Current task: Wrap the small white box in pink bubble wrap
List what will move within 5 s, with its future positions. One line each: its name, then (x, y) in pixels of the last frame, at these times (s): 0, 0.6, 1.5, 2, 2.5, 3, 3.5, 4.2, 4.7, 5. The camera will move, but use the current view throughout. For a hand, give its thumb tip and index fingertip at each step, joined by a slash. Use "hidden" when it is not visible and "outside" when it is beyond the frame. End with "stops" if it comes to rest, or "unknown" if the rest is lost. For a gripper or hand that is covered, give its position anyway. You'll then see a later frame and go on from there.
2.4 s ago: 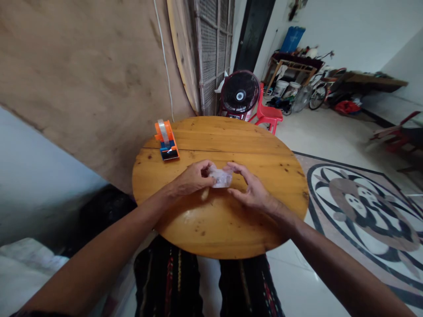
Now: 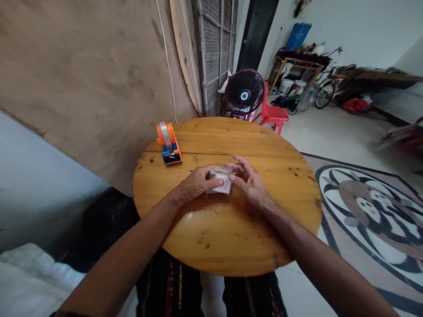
left hand: (225, 181)/(226, 174) (226, 186)/(230, 176) (226, 184)/(226, 173) (225, 183)/(228, 177) (227, 186)/(227, 181) (225, 186)/(226, 179) (218, 183)/(224, 179) (218, 182)/(225, 175) (216, 178)/(223, 172) (217, 178)/(223, 173)
right hand: (230, 177)/(233, 157) (237, 170)/(237, 165) (243, 172)/(249, 155) (233, 178)/(231, 176) (231, 178)/(231, 182) (228, 185)/(225, 188) (224, 188)/(217, 191) (225, 193)/(228, 164) (225, 193)/(226, 171) (224, 192)/(225, 174)

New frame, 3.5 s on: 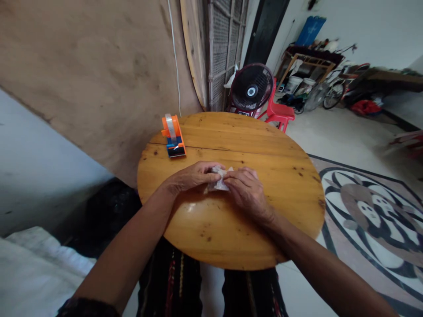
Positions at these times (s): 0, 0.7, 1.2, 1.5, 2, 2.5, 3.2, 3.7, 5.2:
left hand: (222, 178)/(229, 175) (223, 177)/(230, 170) (221, 173)/(228, 167) (222, 174)/(228, 168) (216, 178)/(222, 160) (221, 184)/(225, 161) (223, 182)/(225, 171) (220, 181)/(221, 166) (209, 176)/(214, 169)
right hand: (229, 184)/(221, 186) (229, 189)/(234, 160) (229, 189)/(231, 166) (229, 188)/(230, 170) (226, 191)/(231, 161) (229, 185)/(231, 163) (232, 184)/(231, 171) (230, 188)/(233, 166) (236, 183)/(239, 161)

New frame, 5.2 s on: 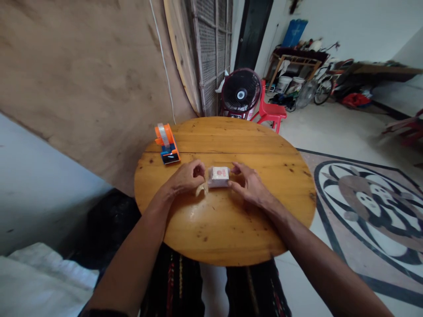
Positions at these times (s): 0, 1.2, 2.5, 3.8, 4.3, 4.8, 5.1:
left hand: (202, 179)/(206, 172) (208, 183)/(208, 181) (200, 179)/(207, 170) (212, 189)/(213, 180) (215, 188)/(217, 171) (217, 192)/(220, 178) (218, 193)/(221, 178)
right hand: (228, 183)/(230, 162) (232, 185)/(222, 171) (234, 177)/(232, 165) (225, 186)/(224, 176) (226, 180)/(226, 171) (221, 183)/(220, 177) (222, 181)/(221, 177)

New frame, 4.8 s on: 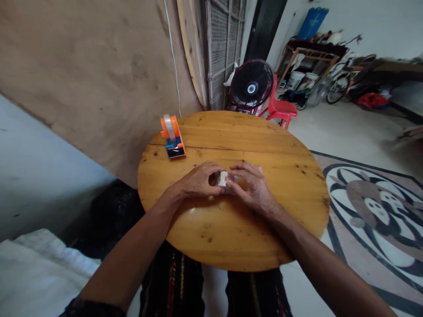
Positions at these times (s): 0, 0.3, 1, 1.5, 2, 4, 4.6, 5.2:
small white box: (226, 180) (227, 182) (230, 183) (229, 179) (230, 177) (231, 189) (232, 190) (233, 191)
pink bubble wrap sheet: (226, 181) (227, 183) (230, 184) (229, 178) (230, 175) (236, 177) stops
left hand: (225, 191)/(228, 177) (225, 192)/(229, 177) (227, 195)/(233, 175) (227, 187)/(231, 165) (228, 175)/(225, 158) (232, 190)/(231, 157) unknown
right hand: (230, 182)/(229, 176) (231, 180)/(230, 176) (235, 175)/(232, 176) (236, 167)/(235, 170) (232, 158)/(232, 160) (257, 151)/(256, 153) (262, 146)/(261, 149) (253, 137)/(252, 141)

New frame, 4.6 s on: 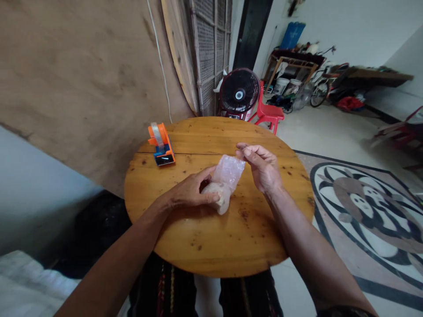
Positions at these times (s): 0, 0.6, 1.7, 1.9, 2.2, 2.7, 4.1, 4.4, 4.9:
right hand: (244, 152)/(244, 154) (237, 143)/(237, 146) (240, 136)/(238, 142) (236, 148)/(236, 156) (213, 169)/(224, 174) (236, 158)/(239, 164) (230, 162)/(227, 164) (227, 163)/(222, 168) (225, 166)/(222, 171)

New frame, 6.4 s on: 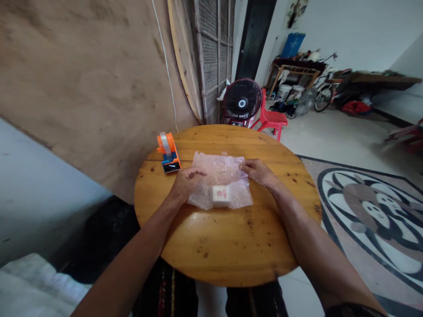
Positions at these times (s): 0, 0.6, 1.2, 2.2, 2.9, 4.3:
left hand: (202, 176)/(206, 176) (207, 178)/(210, 171) (207, 177)/(209, 170) (208, 178)/(208, 170) (207, 179)/(208, 170) (197, 174)/(199, 167)
right hand: (240, 167)/(245, 174) (242, 159)/(246, 163) (234, 181)/(225, 177) (234, 202)/(233, 204) (229, 207)/(216, 191) (227, 204)/(222, 196)

